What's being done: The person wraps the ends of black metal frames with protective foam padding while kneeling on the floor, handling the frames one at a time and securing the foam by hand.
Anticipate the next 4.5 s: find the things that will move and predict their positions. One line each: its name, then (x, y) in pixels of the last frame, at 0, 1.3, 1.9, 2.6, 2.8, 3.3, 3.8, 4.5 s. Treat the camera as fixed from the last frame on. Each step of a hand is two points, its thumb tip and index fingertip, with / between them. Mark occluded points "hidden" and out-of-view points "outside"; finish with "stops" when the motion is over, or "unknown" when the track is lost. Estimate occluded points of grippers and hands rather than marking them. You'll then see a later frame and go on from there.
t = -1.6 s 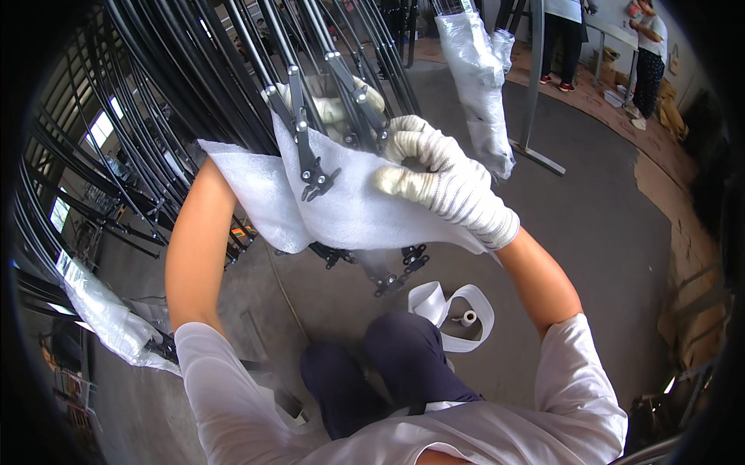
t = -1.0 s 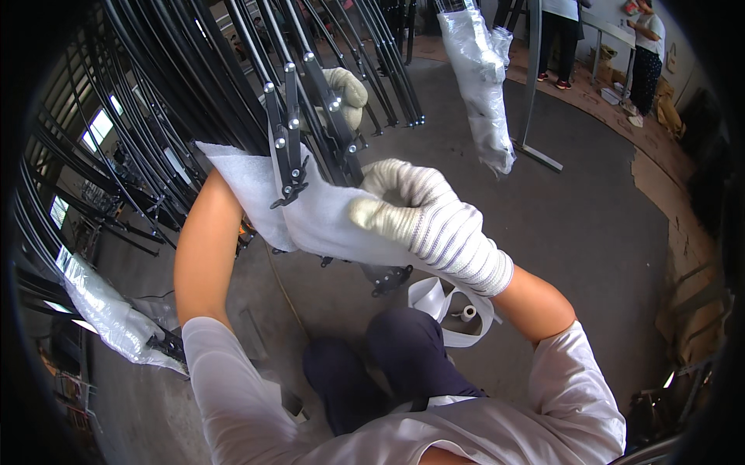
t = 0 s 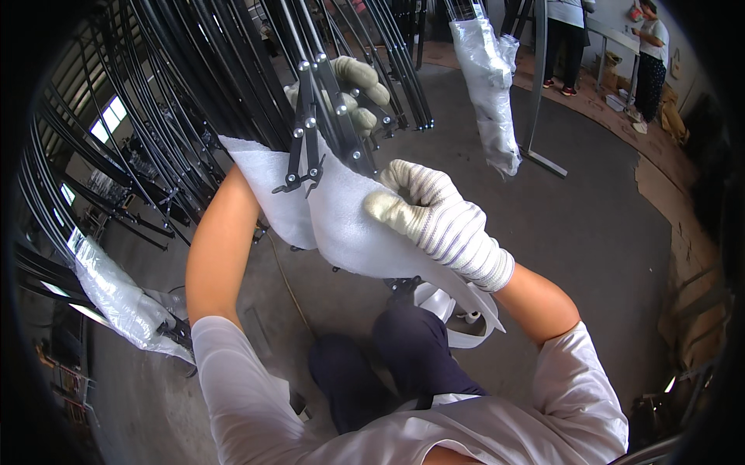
white foam padding strip: (349, 221) (370, 197) (376, 187) (344, 203) (334, 192) (325, 194) (350, 189) (363, 199)
bunch of black metal frames: (326, 105) (345, 103) (358, 99) (319, 82) (305, 76) (312, 60) (349, 56) (352, 73)
left hand: (332, 100)/(364, 74) (286, 76)/(343, 61) (291, 63)/(331, 51) (337, 65)/(335, 60) (334, 64)/(323, 63) (322, 58)/(314, 54) (303, 53)/(331, 51) (299, 63)/(333, 70)
right hand: (367, 201)/(380, 208) (373, 166)/(375, 161) (389, 169)/(401, 154) (354, 181)/(361, 184) (349, 183)/(356, 181) (346, 187)/(354, 179) (361, 173)/(374, 158) (369, 169)/(385, 162)

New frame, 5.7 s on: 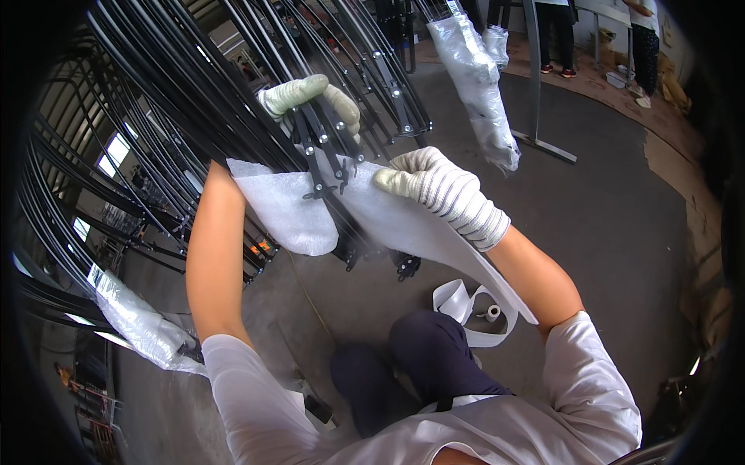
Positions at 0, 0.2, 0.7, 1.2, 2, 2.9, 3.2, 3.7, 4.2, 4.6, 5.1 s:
white foam padding strip: (378, 212) (374, 203) (385, 191) (367, 127) (340, 145) (347, 148) (354, 146) (329, 177) (324, 181) (320, 179) (325, 168)
bunch of black metal frames: (314, 116) (308, 116) (323, 105) (305, 94) (295, 101) (312, 84) (306, 79) (268, 80) (276, 91) (278, 105) (279, 99)
left hand: (319, 73)/(343, 115) (312, 73)/(335, 125) (311, 72)/(341, 65) (295, 55)/(323, 62) (153, 167)/(226, 103) (317, 161)/(301, 152) (296, 180)/(286, 165) (297, 184)/(296, 174) (282, 196)/(284, 184) (261, 211)/(277, 196) (247, 145)/(255, 138)
right hand: (375, 178)/(382, 176) (382, 170)/(399, 166) (402, 160)/(406, 162) (358, 80)/(364, 78) (338, 73)/(315, 77) (330, 68)/(339, 74) (331, 83)/(321, 75) (277, 113)/(297, 113) (282, 112)/(305, 99) (270, 118)/(288, 80) (268, 116)/(283, 68)

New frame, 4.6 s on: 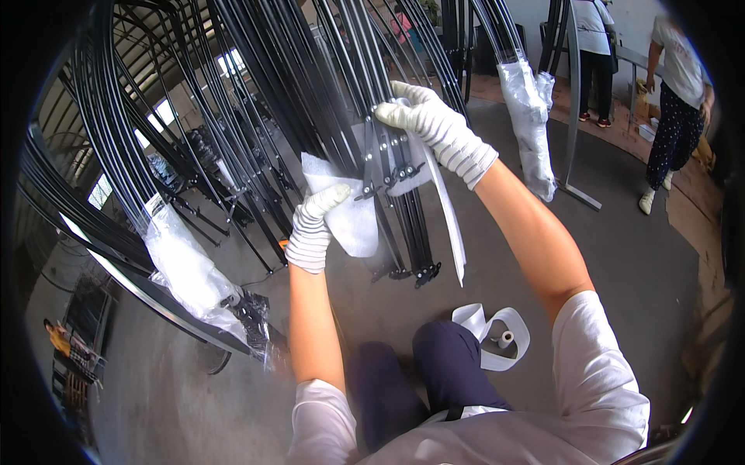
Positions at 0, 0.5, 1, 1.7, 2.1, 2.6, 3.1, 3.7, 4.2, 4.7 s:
white foam padding strip: (396, 174) (403, 166) (394, 173) (393, 174) (349, 181) (379, 203) (395, 204) (374, 200) (350, 206) (387, 185)
bunch of black metal frames: (375, 105) (375, 100) (370, 100) (342, 16) (308, 13) outside outside (221, 98) (328, 104) (401, 130)
left hand: (336, 192)/(349, 183) (335, 132)/(336, 129) (301, 96)/(259, 84) (350, 89)/(326, 36) outside outside unknown
right hand: (374, 112)/(382, 87) (371, 110)/(377, 76) (357, 108)/(344, 97) (361, 126)/(356, 119) (344, 166)/(335, 159) (360, 184)/(352, 172) (382, 194)/(374, 185) (390, 202)/(380, 197) (398, 179)/(385, 173) (393, 147)/(390, 136)

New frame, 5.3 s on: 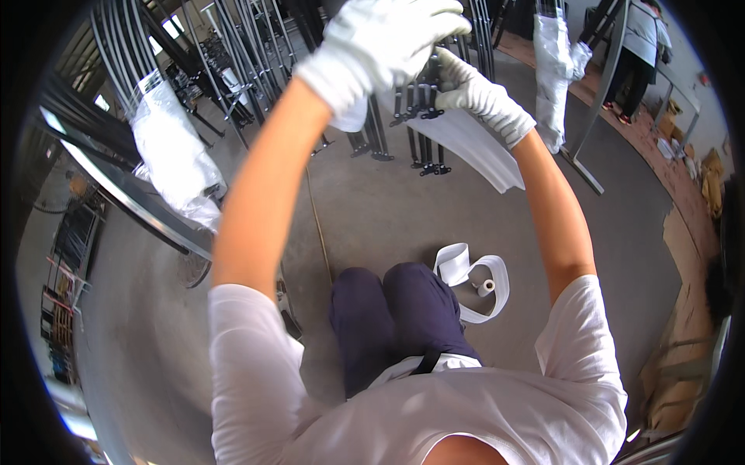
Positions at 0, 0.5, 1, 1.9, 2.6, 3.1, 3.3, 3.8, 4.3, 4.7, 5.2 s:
white foam padding strip: (442, 126) (431, 129) (445, 121) (389, 112) (422, 117) (411, 123) (405, 111) (400, 108) (401, 96) (415, 104) (411, 93)
bunch of black metal frames: (421, 70) (406, 76) (386, 32) (356, 58) (391, 48) (352, 50) (360, 38) (349, 39) (368, 59) (385, 60) (386, 38)
left hand: (441, 36)/(451, 21) (429, 55)/(411, 49) (412, 76)/(405, 65) (326, 48)/(316, 15) (408, 80)/(396, 50) (390, 84)/(386, 60) (380, 87)/(375, 63) (378, 83)/(375, 59) (333, 97)/(324, 64) (343, 95)/(338, 80) (350, 95)/(346, 81)
right hand: (437, 104)/(415, 53) (439, 110)/(439, 100) (432, 91)/(428, 79) (383, 61)/(379, 61) (411, 69)/(408, 58) (421, 73)/(418, 70) (424, 76)/(419, 79) (423, 62)/(417, 61) (420, 45)/(415, 45) (403, 80)/(399, 42) (407, 73)/(409, 66)

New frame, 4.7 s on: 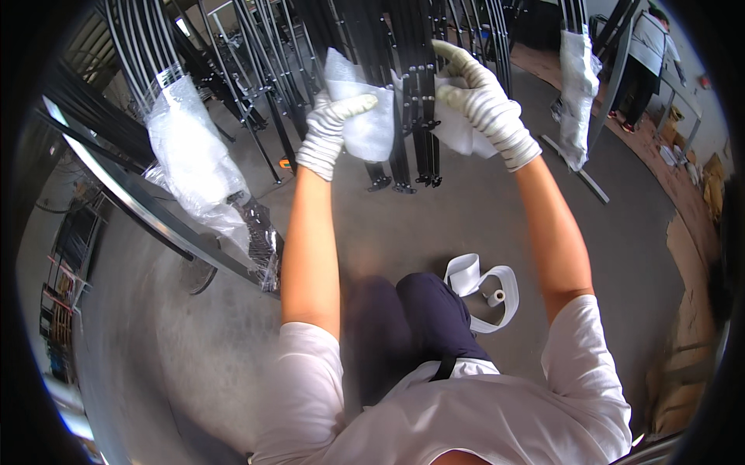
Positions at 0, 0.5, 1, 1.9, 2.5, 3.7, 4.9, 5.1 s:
white foam padding strip: (445, 116) (441, 104) (395, 112) (431, 137) (436, 142) (424, 151) (446, 161) (436, 166)
bunch of black metal frames: (417, 70) (415, 47) (409, 73) (413, 88) (416, 88) (396, 81) (408, 23) (400, 23)
left hand: (372, 103)/(365, 88) (381, 103)/(375, 89) (362, 105)/(354, 92) (385, 112)/(340, 73) (387, 90)/(379, 80) (373, 79)/(342, 69) (402, 60)/(284, 24) (400, 62)/(283, 25)
right hand: (435, 91)/(431, 52) (437, 84)/(437, 77) (426, 92)/(422, 84) (441, 89)/(434, 88) (444, 92)/(438, 90) (407, 107)/(411, 82) (438, 71)/(434, 59) (436, 72)/(431, 57)

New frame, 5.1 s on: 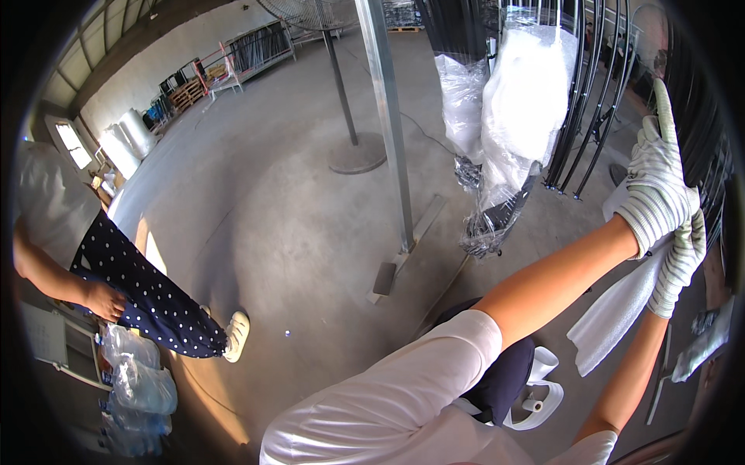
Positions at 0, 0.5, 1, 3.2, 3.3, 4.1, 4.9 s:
white foam padding strip: (634, 285) (634, 293) (630, 291) (618, 287) (619, 288) (632, 284) (649, 236)
bunch of black metal frames: (695, 163) (691, 164) (687, 161) (669, 153) (670, 154) (650, 192) (655, 173)
left hand: (679, 192)/(641, 79) (674, 197)/(643, 88) (671, 191)/(642, 85) (660, 177)/(633, 79) (661, 176)/(634, 78) (684, 164)/(629, 69) (645, 163)/(624, 108)
right hand: (683, 218)/(686, 202) (683, 221)/(685, 205) (678, 220)/(679, 202) (654, 219)/(663, 203) (654, 220)/(663, 205) (660, 206)/(654, 196) (665, 183)/(661, 174)

